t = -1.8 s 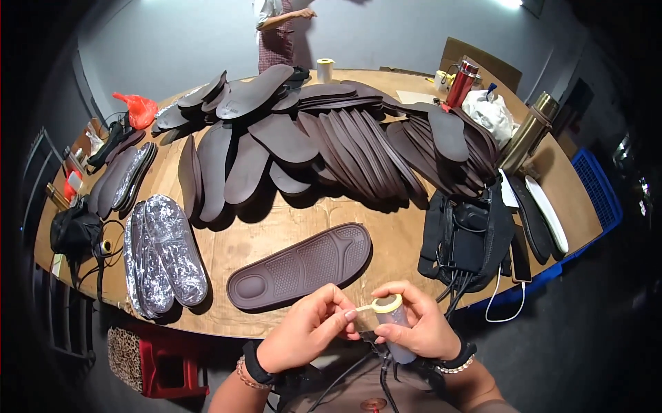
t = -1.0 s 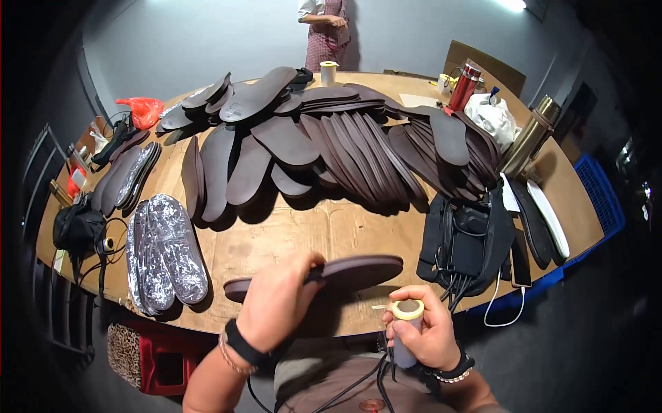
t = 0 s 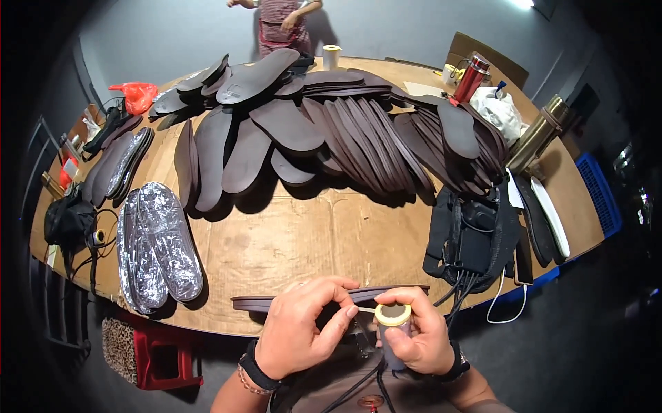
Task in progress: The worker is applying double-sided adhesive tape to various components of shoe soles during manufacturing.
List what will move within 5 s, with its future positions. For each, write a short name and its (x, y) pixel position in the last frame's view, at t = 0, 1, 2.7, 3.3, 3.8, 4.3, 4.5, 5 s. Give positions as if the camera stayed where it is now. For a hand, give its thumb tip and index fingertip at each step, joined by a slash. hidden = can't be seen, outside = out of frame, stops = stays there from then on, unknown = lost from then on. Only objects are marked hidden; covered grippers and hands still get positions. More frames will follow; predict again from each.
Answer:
roll of yellow-edged tape with clear film: (394, 332) (408, 315) (409, 314) (409, 314) (417, 312) (418, 335) (425, 334) (425, 332)
left hand: (349, 312)/(342, 308) (352, 304)/(340, 305) (355, 309)/(342, 306) (344, 313)/(332, 306) (335, 327)/(372, 308) (339, 334)/(371, 315) stops
right hand: (372, 337)/(377, 301) (396, 320)/(389, 300) (397, 322)/(390, 306) (397, 321)/(391, 306) (396, 319)/(394, 303) (399, 327)/(408, 309) (403, 320)/(418, 308) (404, 315)/(421, 307)

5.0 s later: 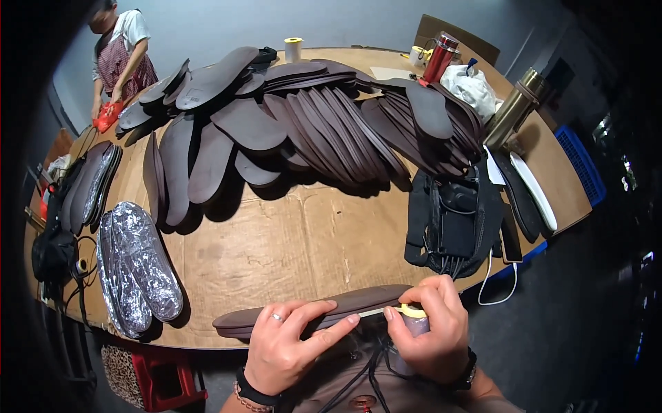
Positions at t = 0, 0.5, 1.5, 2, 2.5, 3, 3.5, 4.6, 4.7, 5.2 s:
dark brown shoe sole: (319, 314) (319, 313) (320, 314) (324, 314) (327, 315) (327, 314) (327, 309) (327, 314) (333, 316) (343, 302)
roll of yellow-edged tape with clear film: (414, 327) (412, 322) (415, 324) (417, 321) (418, 324) (425, 321) (421, 314) (432, 302) (432, 313) (443, 313)
left hand: (326, 336)/(355, 317) (327, 336)/(363, 312) (323, 334)/(368, 314) (329, 331)/(376, 308) (323, 333)/(371, 310) (323, 332)/(370, 311) (323, 329)/(368, 307) (339, 375)/(353, 326) (367, 356)/(370, 260) (370, 333)/(373, 253)
right hand: (389, 312)/(406, 301) (390, 305)/(411, 295) (392, 308)/(412, 298) (396, 307)/(414, 287) (398, 315)/(408, 294) (404, 308)/(421, 295) (400, 300)/(415, 290) (395, 312)/(409, 273) (391, 322)/(411, 284) (403, 336)/(430, 269)

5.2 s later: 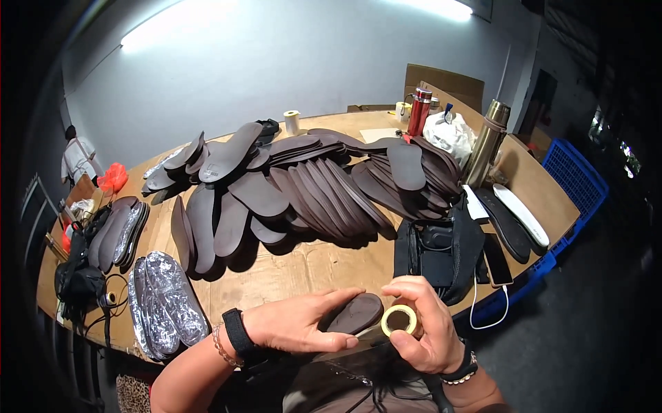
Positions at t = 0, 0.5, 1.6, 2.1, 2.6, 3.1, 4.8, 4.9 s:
dark brown shoe sole: (333, 325) (325, 323) (330, 403) outside outside outside outside outside
roll of yellow-edged tape with clear film: (402, 324) (410, 306) (392, 380) (375, 381) (357, 396) (330, 411) outside outside
left hand: (352, 346)/(357, 290) (343, 348)/(351, 289) outside/(332, 357) outside/(321, 368) outside/(322, 386) outside/(311, 394) outside outside/(280, 407)
right hand: (372, 343)/(388, 292) (375, 323)/(399, 279) (364, 395)/(367, 365) (351, 397)/(351, 368) outside/(328, 390) outside/(308, 402) outside outside/(288, 403)

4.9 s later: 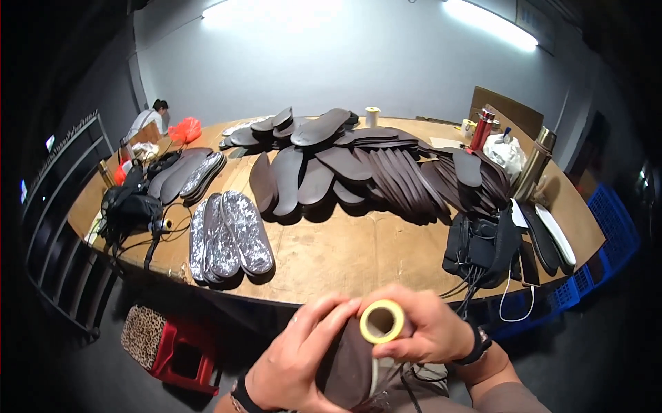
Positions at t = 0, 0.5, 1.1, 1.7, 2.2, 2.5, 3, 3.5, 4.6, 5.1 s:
dark brown shoe sole: (346, 361) (387, 282) (383, 272) (397, 268) (400, 266) (400, 264) (398, 265) (397, 268) hidden (393, 268)
roll of yellow-edged tape with clear film: (389, 323) (422, 289) (411, 298) (424, 308) (440, 286) (438, 281) (432, 291) (440, 290) hidden (419, 294)
left hand: (364, 394)/(357, 304) (398, 343)/(405, 260) (399, 330)/(390, 251) (403, 335)/(414, 267) (406, 329)/(416, 261) (406, 328)/(417, 260) (408, 324)/(417, 269) (406, 324)/(412, 276) unknown
right hand: (368, 355)/(361, 307) (398, 311)/(407, 267) (400, 317)/(395, 274) (413, 330)/(413, 288) (418, 305)/(435, 271) (416, 298)/(435, 266) (413, 306)/(426, 272) (419, 306)/(433, 276) unknown

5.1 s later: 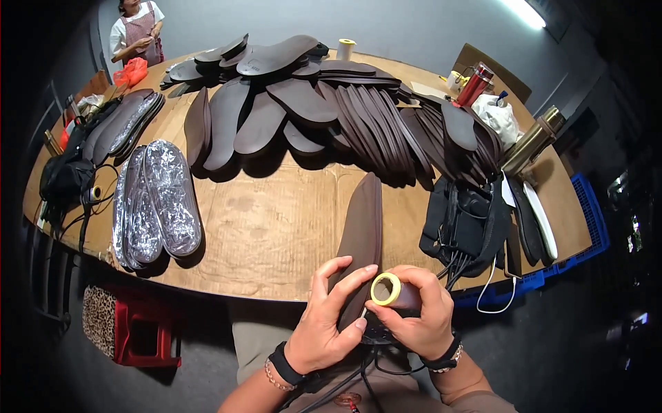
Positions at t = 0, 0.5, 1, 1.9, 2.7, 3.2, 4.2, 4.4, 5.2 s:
dark brown shoe sole: (362, 254) (363, 252) (362, 252) (362, 246) (360, 247) (360, 248) (357, 248) (356, 247) (354, 243)
roll of yellow-edged tape with clear film: (396, 294) (392, 298) (403, 279) (393, 279) (400, 257) (392, 258) (400, 240) (396, 240) (390, 235)
left hand: (366, 327)/(371, 269) (358, 319)/(365, 259) (357, 320)/(363, 259) (358, 298)/(352, 248) (362, 300)/(351, 248) (363, 279)/(343, 249) (355, 279)/(337, 252) (355, 278)/(338, 252) (365, 254)/(338, 237)
right hand: (369, 303)/(398, 274) (367, 313)/(384, 269) (378, 287)/(400, 258) (378, 292)/(384, 254) (375, 266)/(397, 238) (372, 268)/(386, 237) (378, 252)/(397, 223) (376, 251)/(396, 222) (383, 240)/(384, 219)

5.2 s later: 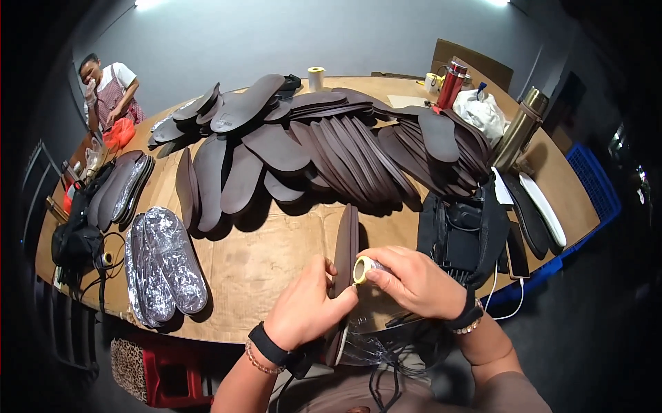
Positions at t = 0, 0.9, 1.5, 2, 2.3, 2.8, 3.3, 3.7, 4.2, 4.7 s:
dark brown shoe sole: (343, 282) (344, 281) (344, 282) (341, 281) (339, 284) (332, 313) stops
roll of yellow-edged tape with clear film: (372, 273) (378, 254) (377, 253) (373, 249) (373, 251) (364, 290) (365, 264) (359, 266) stops
left hand: (354, 292)/(329, 277) (349, 295)/(327, 278) (349, 295)/(326, 277) (352, 267)/(328, 244) (348, 272)/(333, 231) (340, 317)/(317, 265) (346, 318)/(318, 267) (346, 318)/(318, 265) (340, 312)/(320, 264) (343, 290)/(322, 242)
right hand: (365, 280)/(366, 257) (363, 265)/(375, 240) (362, 265)/(373, 240) (362, 259)/(371, 235) (366, 256)/(365, 237) (356, 309)/(350, 279) (347, 282)/(354, 250) (346, 283)/(352, 250) (345, 285)/(349, 253) (353, 277)/(351, 246)

